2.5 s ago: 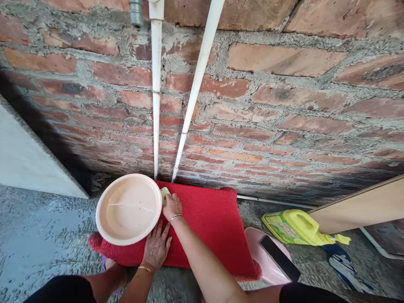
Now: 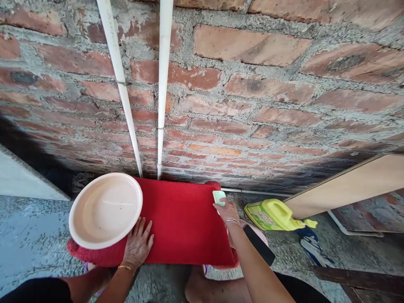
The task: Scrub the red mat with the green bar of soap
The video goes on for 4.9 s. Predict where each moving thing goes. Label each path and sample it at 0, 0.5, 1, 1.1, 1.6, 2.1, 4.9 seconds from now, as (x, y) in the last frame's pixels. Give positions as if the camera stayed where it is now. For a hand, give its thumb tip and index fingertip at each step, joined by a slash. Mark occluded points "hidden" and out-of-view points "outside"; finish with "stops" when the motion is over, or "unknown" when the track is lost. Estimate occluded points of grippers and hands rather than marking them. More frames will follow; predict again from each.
pale green soap bar: (220, 199) (233, 212) (225, 214) (210, 212) (157, 215) (147, 209) hidden
left hand: (149, 233)/(151, 222) (149, 233)/(151, 221) (146, 235)/(148, 224) (144, 238)/(147, 226) (119, 255)/(121, 248) (112, 261)/(111, 254) (139, 255)/(131, 247)
right hand: (215, 204)/(219, 201) (224, 214)/(229, 213) (216, 215)/(222, 215) (201, 216)/(207, 215) (150, 225)/(156, 218) (141, 217)/(147, 211) unknown

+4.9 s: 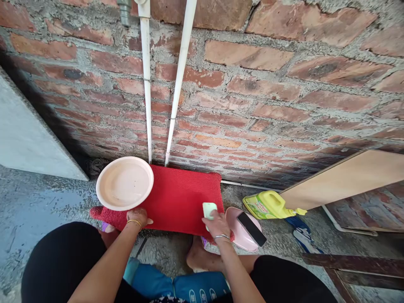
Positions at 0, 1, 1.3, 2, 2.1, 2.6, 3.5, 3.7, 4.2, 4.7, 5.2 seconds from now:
pale green soap bar: hidden (166, 199) (200, 201) (167, 189) (184, 190) (166, 186) (156, 184) (166, 186) (159, 185) (212, 195) (160, 180)

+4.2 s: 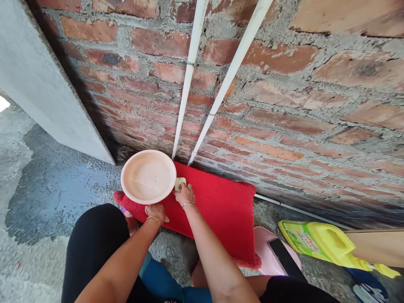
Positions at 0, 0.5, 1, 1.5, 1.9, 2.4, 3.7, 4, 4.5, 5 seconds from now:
pale green soap bar: (181, 185) (242, 211) (183, 180) (229, 192) (182, 172) (254, 196) (265, 207) (221, 178) (269, 202) (207, 190)
right hand: (174, 191)/(179, 188) (231, 210)/(238, 211) (180, 188)/(182, 183) (220, 195)/(225, 194) (179, 180)/(181, 175) (243, 196)/(249, 196) (254, 206)/(260, 208) (219, 185)/(222, 181) (257, 202)/(263, 202) (206, 199)/(207, 193)

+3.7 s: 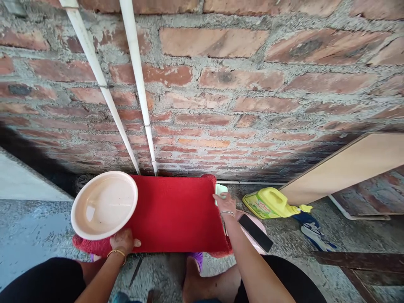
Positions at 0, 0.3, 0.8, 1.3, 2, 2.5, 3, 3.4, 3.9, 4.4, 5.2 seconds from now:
pale green soap bar: (221, 192) (181, 178) (222, 186) (172, 195) (158, 195) (188, 198) (169, 204) (173, 208) (196, 218) (127, 235) (136, 222)
left hand: (136, 241)/(131, 238) (135, 239)/(130, 238) (135, 240)/(130, 238) (136, 240)/(130, 237) (137, 243)/(131, 236) (137, 243)/(131, 236) (137, 243)/(130, 235) (137, 243)/(130, 236) (135, 242)/(129, 236) (102, 269)/(106, 260) (87, 223)/(90, 213)
right hand: (213, 195)/(218, 194) (181, 186)/(183, 181) (214, 190)/(219, 188) (172, 204)/(172, 197) (154, 202)/(159, 196) (183, 204)/(188, 199) (165, 214)/(169, 207) (169, 218)/(172, 211) (189, 223)/(196, 220) (129, 250)/(131, 241) (134, 220)/(135, 220)

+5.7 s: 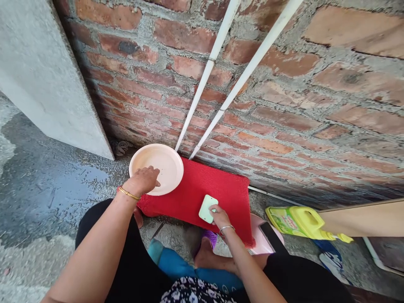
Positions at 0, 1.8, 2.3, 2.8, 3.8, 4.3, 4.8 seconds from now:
pale green soap bar: (208, 209) (229, 221) (242, 221) (255, 221) (227, 211) (247, 230) (207, 214)
right hand: (209, 211)/(206, 210) (228, 235)/(230, 225) unknown

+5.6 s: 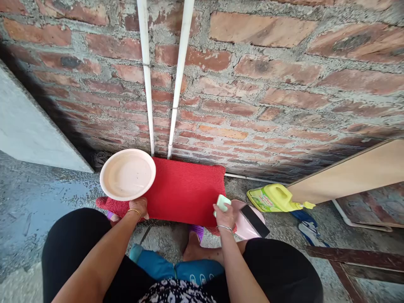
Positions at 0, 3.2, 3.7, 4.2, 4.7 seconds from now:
pale green soap bar: (223, 205) (177, 199) (198, 198) (219, 198) (204, 195)
right hand: (212, 203)/(217, 200) (174, 208)/(177, 201) unknown

